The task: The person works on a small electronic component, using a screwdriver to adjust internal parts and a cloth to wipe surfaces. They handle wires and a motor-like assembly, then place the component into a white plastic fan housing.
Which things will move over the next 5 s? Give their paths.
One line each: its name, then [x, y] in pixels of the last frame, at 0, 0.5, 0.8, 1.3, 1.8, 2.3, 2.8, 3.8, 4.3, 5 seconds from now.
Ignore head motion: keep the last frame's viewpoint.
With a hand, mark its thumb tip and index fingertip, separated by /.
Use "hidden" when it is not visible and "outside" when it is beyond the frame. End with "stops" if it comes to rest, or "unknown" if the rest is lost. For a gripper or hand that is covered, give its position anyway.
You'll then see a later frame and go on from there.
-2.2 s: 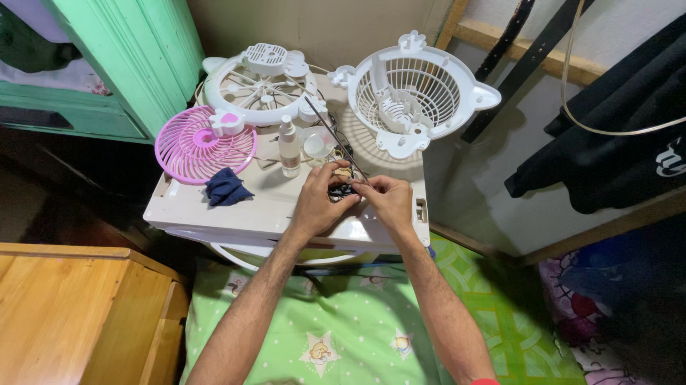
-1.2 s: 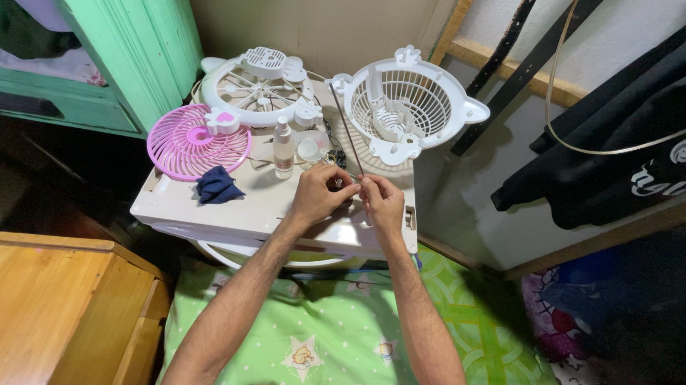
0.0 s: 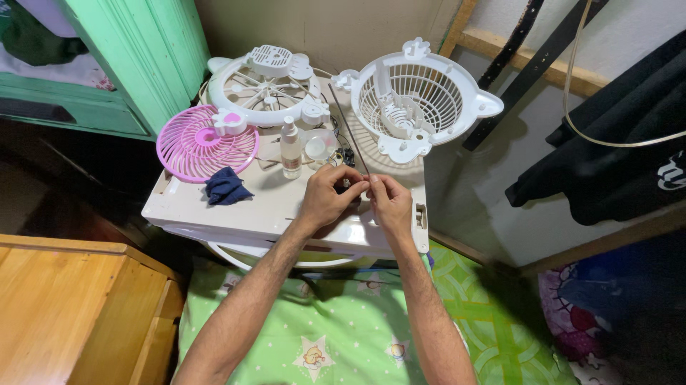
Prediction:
left hand: [366, 185]/[360, 179] [361, 186]/[363, 183] [357, 200]/[352, 172] [357, 198]/[349, 169] [358, 197]/[350, 168] [360, 200]/[350, 168] [358, 199]/[351, 168] [358, 199]/[352, 172] [365, 191]/[357, 184] [362, 188]/[361, 184]
right hand: [373, 177]/[363, 178] [371, 179]/[364, 181] [366, 183]/[363, 177] [361, 184]/[361, 180] [362, 182]/[359, 175] [358, 183]/[364, 184] [362, 186]/[362, 185] [357, 186]/[362, 189] [376, 173]/[368, 174] [374, 170]/[366, 172]

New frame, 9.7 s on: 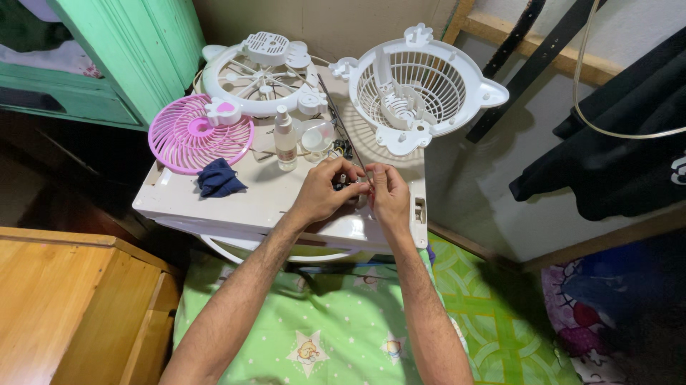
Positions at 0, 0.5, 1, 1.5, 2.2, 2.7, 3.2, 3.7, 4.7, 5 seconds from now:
long red-handled screwdriver: [349, 140] [349, 141] [348, 141] [350, 140] [350, 140] [349, 139] [347, 139] [356, 135] [360, 145] [368, 143]
left hand: [366, 189]/[351, 180] [358, 187]/[362, 183] [363, 189]/[357, 182] [362, 190]/[356, 178] [359, 189]/[357, 176] [357, 188]/[356, 180] [361, 187]/[350, 183] [349, 185]/[353, 166] [343, 178]/[349, 156] [346, 191]/[349, 159]
right hand: [379, 167]/[367, 171] [378, 166]/[366, 170] [377, 167]/[366, 171] [377, 167]/[366, 170] [378, 166]/[366, 168] [378, 166]/[367, 169] [377, 166]/[366, 169] [367, 171]/[366, 168] [357, 187]/[354, 181] [353, 187]/[356, 186]

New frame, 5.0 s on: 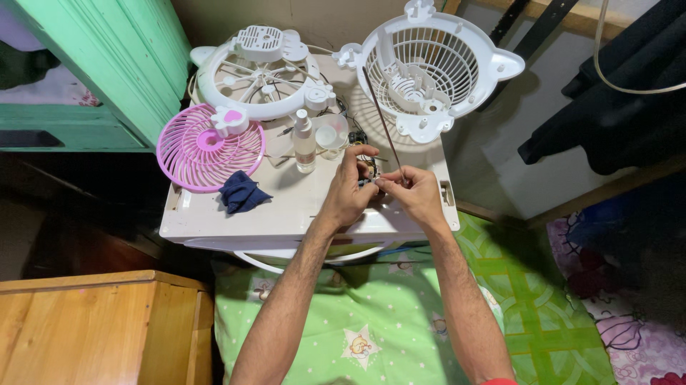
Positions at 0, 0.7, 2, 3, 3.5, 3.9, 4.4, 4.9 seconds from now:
long red-handled screwdriver: [388, 134] [386, 133] [434, 143] [431, 88] [412, 95] [410, 98] [411, 96] [417, 102]
small fan motor assembly: [366, 183] [369, 182] [377, 190] stops
left hand: [374, 187]/[371, 153] [381, 188]/[373, 154] [369, 141]/[384, 109] [400, 168]/[394, 165] [393, 165]/[393, 159] stops
right hand: [379, 181]/[380, 180] [382, 181]/[382, 177] [474, 172]/[481, 157] [428, 111]/[412, 98] [407, 118]/[398, 109] [407, 121]/[397, 112] [410, 121]/[399, 111] [430, 80]/[412, 50]

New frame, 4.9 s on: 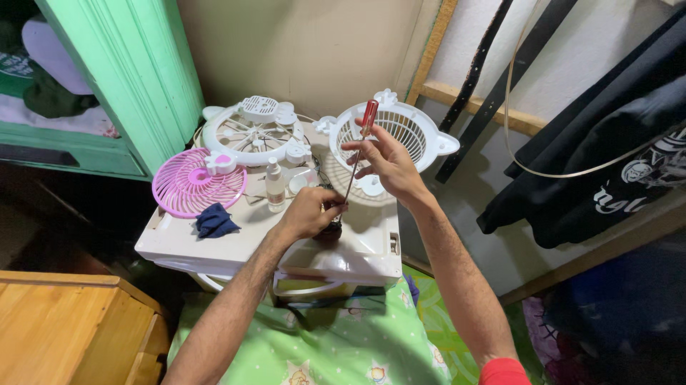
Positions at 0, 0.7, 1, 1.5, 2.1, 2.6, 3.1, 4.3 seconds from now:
long red-handled screwdriver: [357, 158] [356, 163] [356, 165] [349, 168] [348, 166] [350, 166] [354, 166] [346, 169]
left hand: [344, 209]/[346, 203] [346, 210]/[342, 209] [345, 223]/[342, 219] [346, 224]/[343, 219] [344, 222]/[343, 212] [343, 222]/[344, 214] [343, 223]/[340, 214] [342, 223]/[339, 219]
right hand: [364, 143]/[357, 121] [362, 139]/[359, 135] [359, 139]/[362, 131] [357, 139]/[348, 131] [347, 138]/[355, 109] [355, 141]/[354, 129] [355, 140]/[363, 132] [348, 144]/[355, 134]

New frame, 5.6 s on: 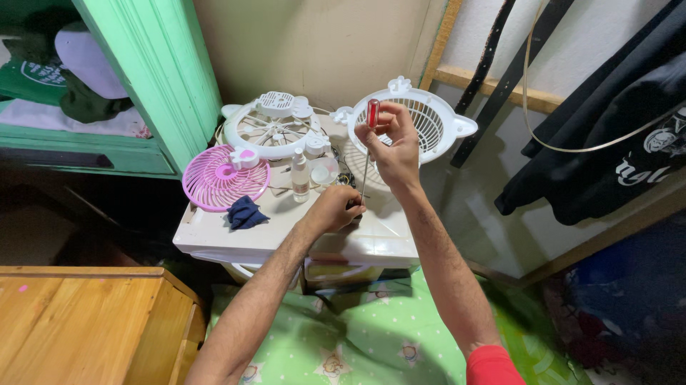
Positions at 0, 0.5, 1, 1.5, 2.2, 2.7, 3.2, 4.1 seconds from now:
long red-handled screwdriver: [368, 154] [365, 152] [372, 152] [376, 151] [375, 152] [373, 151] [379, 149] [380, 147]
left hand: [364, 210]/[360, 208] [364, 212]/[361, 209] [362, 218]/[363, 197] [356, 216]/[357, 195] [357, 215]/[357, 195] [355, 213]/[356, 193] [357, 214]/[358, 193] [360, 209]/[357, 200]
right hand: [358, 129]/[373, 109] [364, 132]/[367, 96] [366, 125]/[386, 93] [378, 116]/[392, 93] [373, 118]/[388, 87] [378, 123]/[386, 93] [381, 116]/[401, 90] [383, 121]/[402, 99]

